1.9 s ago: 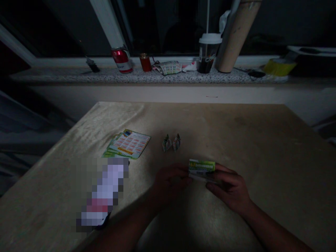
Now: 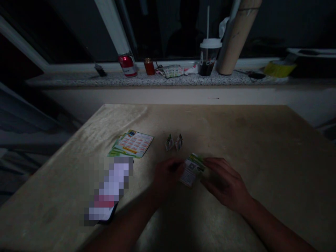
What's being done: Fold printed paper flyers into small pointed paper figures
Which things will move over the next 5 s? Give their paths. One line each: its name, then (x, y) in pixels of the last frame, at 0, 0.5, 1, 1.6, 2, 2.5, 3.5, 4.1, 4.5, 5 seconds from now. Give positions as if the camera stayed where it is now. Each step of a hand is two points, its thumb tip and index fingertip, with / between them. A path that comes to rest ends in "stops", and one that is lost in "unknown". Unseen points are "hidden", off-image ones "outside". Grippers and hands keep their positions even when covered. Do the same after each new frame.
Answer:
green and white printed paper flyer: (192, 170) (203, 174) (206, 175) (200, 174) (202, 174) (203, 199) (202, 178) (199, 177) (198, 176) (206, 181)
left hand: (185, 165)/(186, 165) (204, 181)/(201, 186) (201, 183)/(200, 184) (192, 171)/(193, 173) (186, 168)/(190, 160) (202, 182)/(198, 181) (193, 168)/(195, 170) (193, 170)/(189, 171) (190, 167)/(189, 168) (195, 191)/(202, 185)
right hand: (205, 181)/(204, 164) (209, 179)/(208, 181) (226, 165)/(224, 166) (208, 180)/(207, 183) (214, 179)/(212, 181) (205, 185)/(207, 187) (213, 170)/(212, 172) (210, 176)/(211, 179) (212, 176)/(213, 178) (211, 185)/(208, 179)

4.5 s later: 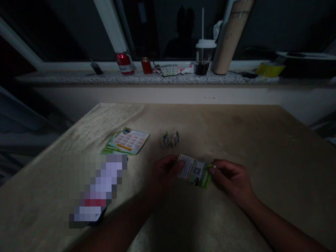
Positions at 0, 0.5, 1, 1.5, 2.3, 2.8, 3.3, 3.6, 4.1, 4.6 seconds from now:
green and white printed paper flyer: (195, 171) (203, 175) (206, 181) (204, 172) (208, 172) (198, 186) (200, 185) (201, 185) (200, 182) (200, 182)
left hand: (186, 162)/(186, 164) (191, 185)/(198, 178) (199, 191)/(203, 173) (199, 189)/(205, 178) (196, 182)/(203, 189) (190, 177)/(189, 170) (197, 184)/(197, 181) (195, 180)/(196, 179) stops
right hand: (209, 170)/(209, 173) (208, 179)/(204, 172) (212, 183)/(211, 176) (212, 183)/(210, 180) (220, 180)/(216, 185) (212, 189)/(211, 201) (210, 188)/(211, 173) (208, 183)/(205, 178) (206, 179)/(204, 178) (207, 180)/(205, 178)

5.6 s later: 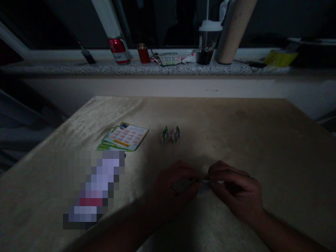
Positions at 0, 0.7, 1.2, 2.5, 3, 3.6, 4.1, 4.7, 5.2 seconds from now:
green and white printed paper flyer: (203, 185) (203, 186) (203, 186) (201, 183) (198, 178) (197, 174) (194, 169) (191, 164) (190, 161)
left hand: (200, 185)/(202, 183) (200, 186)/(201, 185) (202, 185)/(203, 185) (194, 174)/(195, 178) (190, 166)/(190, 168) (190, 162)/(188, 163) (186, 158)/(184, 160) (182, 155)/(180, 156) (181, 153)/(179, 155)
right hand: (211, 183)/(209, 183) (210, 184)/(208, 185) (209, 184)/(207, 185) (210, 177)/(209, 183) (205, 175)/(206, 186) (204, 172)/(208, 186) (202, 172)/(206, 184) (202, 172)/(204, 184) (202, 169)/(202, 176)

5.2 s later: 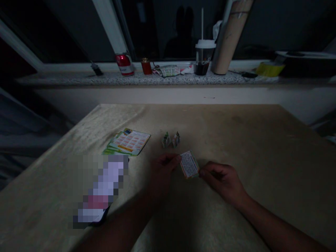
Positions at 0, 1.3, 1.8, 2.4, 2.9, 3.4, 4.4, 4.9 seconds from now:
green and white printed paper flyer: (189, 165) (192, 177) (195, 175) (194, 186) (194, 180) (191, 171) (189, 170) (195, 166)
left hand: (180, 157)/(179, 158) (187, 162)/(189, 165) (193, 158)/(187, 167) (192, 171)/(191, 184) (192, 161)/(187, 172) (188, 155)/(183, 165) (182, 157)/(183, 166) (194, 178)/(191, 161)
right hand: (201, 172)/(201, 178) (194, 166)/(193, 169) (190, 162)/(197, 173) (193, 177)/(194, 186) (192, 168)/(200, 178) (197, 166)/(207, 176) (192, 161)/(193, 171) (199, 155)/(195, 157)

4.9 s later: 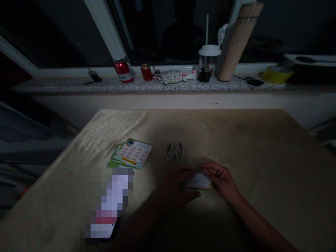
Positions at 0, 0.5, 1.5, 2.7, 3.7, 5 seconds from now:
left hand: (198, 194)/(195, 175) (195, 184)/(191, 170) (194, 196)/(198, 185) (194, 196)/(196, 189) (196, 199)/(196, 182) (186, 180)/(185, 172)
right hand: (203, 170)/(199, 170) (200, 190)/(198, 163) (201, 174)/(199, 162) (203, 177)/(197, 171) (202, 179)/(198, 175) (203, 184)/(199, 179)

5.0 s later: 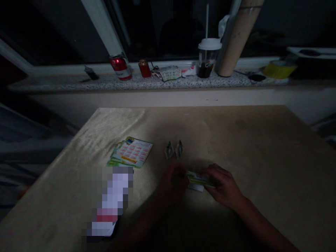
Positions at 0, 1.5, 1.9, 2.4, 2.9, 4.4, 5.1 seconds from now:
green and white printed paper flyer: (197, 181) (193, 180) (191, 180) (193, 183) (192, 187) (193, 184) (194, 188)
left hand: (186, 178)/(185, 170) (191, 182)/(191, 185) (188, 176)/(191, 176) (192, 182)/(194, 180) (193, 178)/(189, 181) (193, 189)/(192, 175) (196, 197)/(189, 164)
right hand: (203, 182)/(200, 177) (197, 184)/(193, 184) (200, 183)/(195, 183) (198, 180)/(197, 180) (197, 179)/(200, 183) (203, 196)/(199, 181) (202, 187)/(202, 186)

